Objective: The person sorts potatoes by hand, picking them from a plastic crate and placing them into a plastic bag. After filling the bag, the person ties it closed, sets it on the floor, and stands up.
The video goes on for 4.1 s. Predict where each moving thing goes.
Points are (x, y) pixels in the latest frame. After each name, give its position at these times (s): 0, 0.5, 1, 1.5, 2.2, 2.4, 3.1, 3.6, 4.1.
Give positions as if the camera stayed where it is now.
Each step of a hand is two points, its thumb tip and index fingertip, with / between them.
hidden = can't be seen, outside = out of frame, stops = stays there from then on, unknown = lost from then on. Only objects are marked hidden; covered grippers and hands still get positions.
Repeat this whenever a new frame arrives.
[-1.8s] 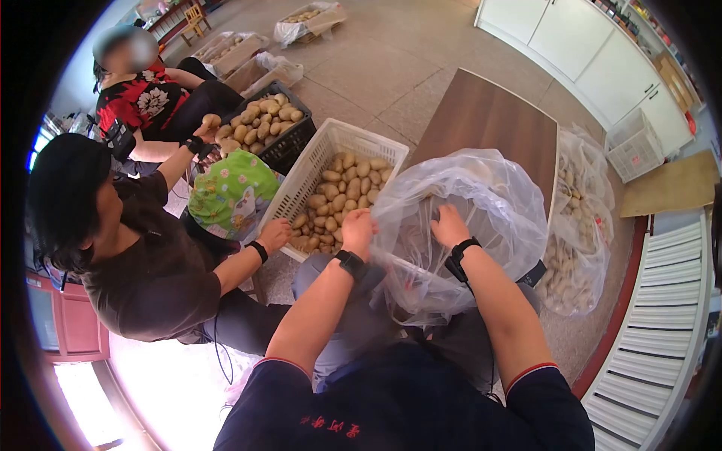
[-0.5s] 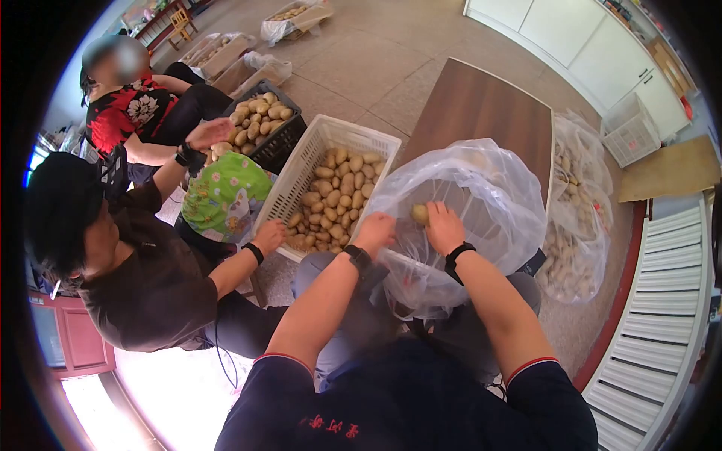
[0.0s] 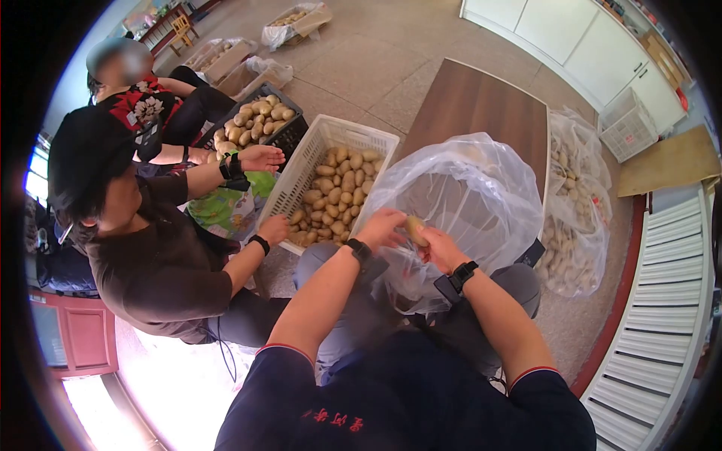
potato: (416, 231) (405, 230) (337, 198) hidden hidden hidden hidden hidden hidden
potato: hidden hidden hidden hidden hidden (454, 177) (447, 181) (452, 209) (435, 226)
left hand: (402, 215)/(403, 216) (402, 214)/(406, 219) (346, 196)/(344, 195) (390, 214)/(392, 214) (406, 214)/(406, 214) (406, 210)/(407, 207) (404, 208)/(403, 202) (404, 211)/(405, 206) (405, 216)/(408, 211)
right hand: (420, 225)/(416, 235) (422, 217)/(409, 240) (424, 257)/(443, 259) (418, 273)/(424, 272) (461, 184)/(462, 178) (466, 166)/(466, 160) (449, 189)/(458, 178) (452, 220)/(451, 199) (446, 215)/(433, 218)

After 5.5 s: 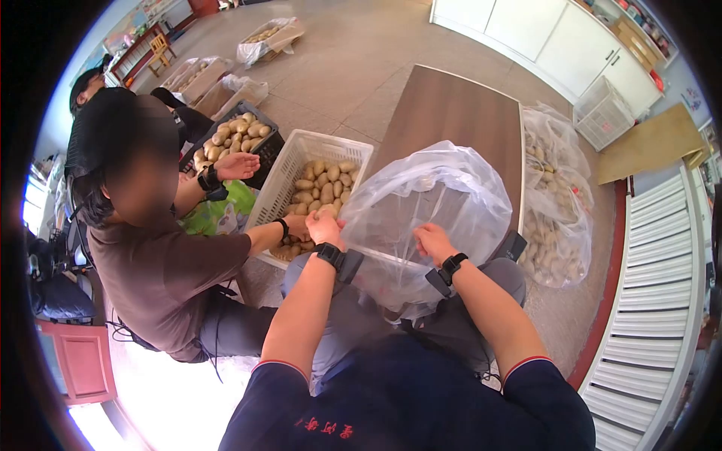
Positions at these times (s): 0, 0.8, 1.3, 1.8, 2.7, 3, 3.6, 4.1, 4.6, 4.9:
potato: hidden hidden hidden hidden (416, 221) (396, 235) (372, 222) (324, 210) hidden hidden
left hand: (325, 209)/(317, 208) (346, 205)/(349, 205) (374, 205)/(375, 208) (377, 211)/(379, 214) (377, 216)/(378, 218) (379, 217)/(381, 220) (369, 211)/(374, 214) (319, 205)/(325, 207) (349, 204)/(354, 207) (376, 210)/(379, 216)
right hand: (417, 230)/(415, 235) (458, 191)/(459, 186) (455, 191)/(457, 185) (457, 193)/(454, 192) (417, 208)/(413, 216) (399, 217)/(395, 240) (394, 233)/(393, 239) (417, 216)/(419, 215) (433, 195)/(439, 192) (425, 188)/(430, 190)

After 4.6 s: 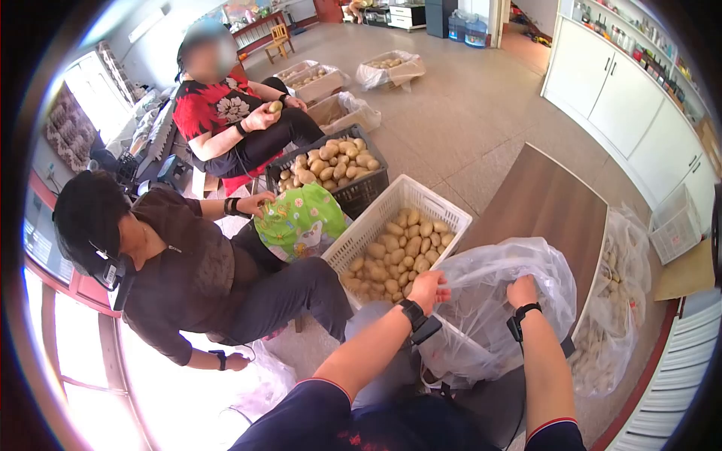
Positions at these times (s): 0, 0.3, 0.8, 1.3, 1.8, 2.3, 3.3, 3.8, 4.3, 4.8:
translucent plastic bag: (496, 307) (494, 304) (492, 303) (495, 303) (498, 307) (497, 312) (495, 320) (508, 315) (529, 310) (506, 291)
potato: hidden hidden hidden (495, 309) (456, 303) hidden hidden hidden hidden hidden
left hand: (440, 271)/(441, 273) (463, 286)/(463, 291) (461, 289)/(461, 294) (463, 292)/(462, 295) (455, 291)/(459, 298) (412, 260)/(413, 258) (447, 306)/(445, 310) (488, 325)/(493, 325) (487, 336)/(487, 323) (434, 288)/(438, 289)
right hand: (513, 284)/(519, 282) (508, 275)/(511, 278) (504, 289)/(511, 274) (501, 301)/(497, 305) (463, 303)/(462, 296) (493, 325)/(496, 317) (515, 335)/(521, 326) (489, 338)/(495, 324) (569, 284)/(568, 270) (570, 292)/(577, 282)

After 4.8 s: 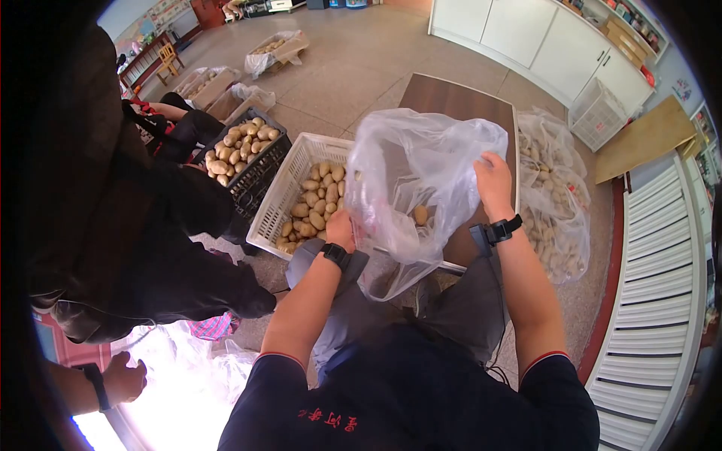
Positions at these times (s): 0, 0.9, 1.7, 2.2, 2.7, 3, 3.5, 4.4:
translucent plastic bag: (417, 186) (408, 177) (406, 180) (390, 181) (402, 191) (410, 197) (391, 180) (203, 241)
potato: (421, 214) hidden (447, 202) (405, 218) hidden hidden hidden hidden
left hand: (353, 211)/(357, 210) (357, 210)/(337, 200) (374, 210)/(359, 192) (412, 226)/(405, 203) (301, 191)/(296, 190) (325, 190)/(321, 198) (398, 204)/(394, 200) (169, 212)/(169, 199)
right hand: (478, 162)/(483, 154) (420, 217)/(417, 212) (445, 206)/(445, 201) (414, 213)/(412, 215) (447, 216)/(455, 201) (478, 203)/(502, 188) (405, 227)/(401, 207) (403, 234)/(401, 212)

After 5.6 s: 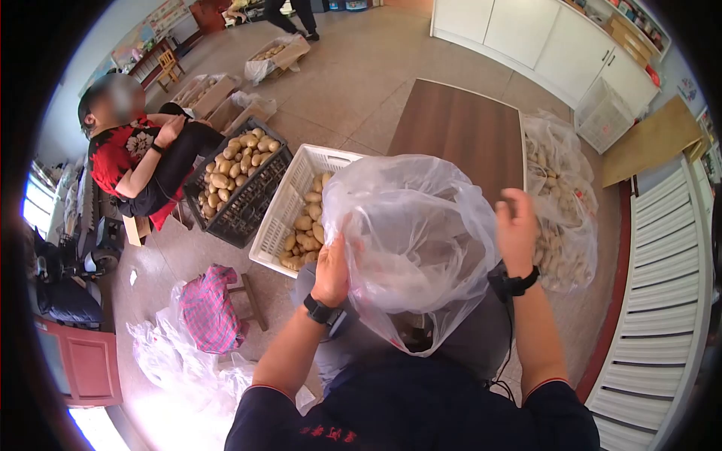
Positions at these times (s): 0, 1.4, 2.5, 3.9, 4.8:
translucent plastic bag: (410, 242) (417, 225) (442, 226) (434, 231) (444, 235)
left hand: (340, 234)/(351, 219) (336, 225)/(350, 204) (360, 251)/(377, 252) (358, 254)/(368, 256) (369, 261)/(375, 256)
right hand: (499, 207)/(507, 193) (505, 193)/(506, 196) (421, 206)/(425, 205) (423, 262)/(417, 252) (491, 210)/(509, 183)

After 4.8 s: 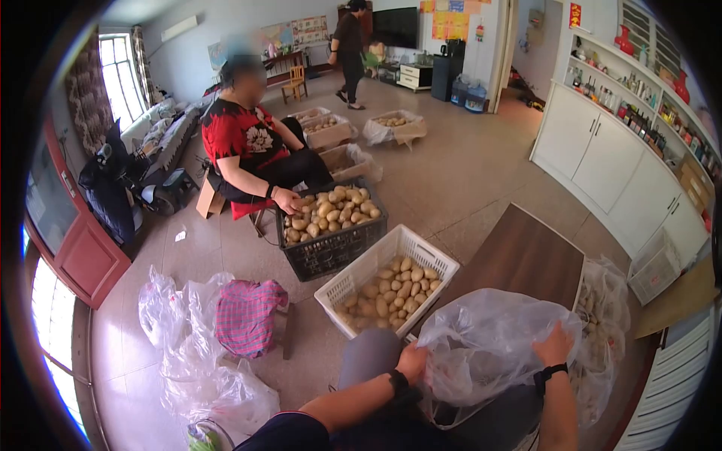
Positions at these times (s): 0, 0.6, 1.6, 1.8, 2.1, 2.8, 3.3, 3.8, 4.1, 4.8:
translucent plastic bag: (494, 347) (491, 350) (397, 296) (250, 268) (187, 283) (189, 325) hidden hidden hidden hidden
left hand: (425, 347)/(431, 345) (426, 349)/(428, 349) (371, 290)/(371, 279) (236, 262)/(236, 255) (172, 284)/(183, 282) (428, 346)/(426, 336) (432, 338)/(436, 327) (448, 341)/(449, 335) (453, 351)/(451, 345) (448, 346)/(430, 344)
right hand: (537, 339)/(559, 319) (540, 345)/(567, 330) (436, 360)/(432, 341) (464, 361)/(464, 340) (490, 362)/(494, 341) (533, 384)/(544, 373) (541, 385)/(554, 373) (544, 381)/(552, 373) (540, 390)/(549, 384) (574, 420)/(578, 423)

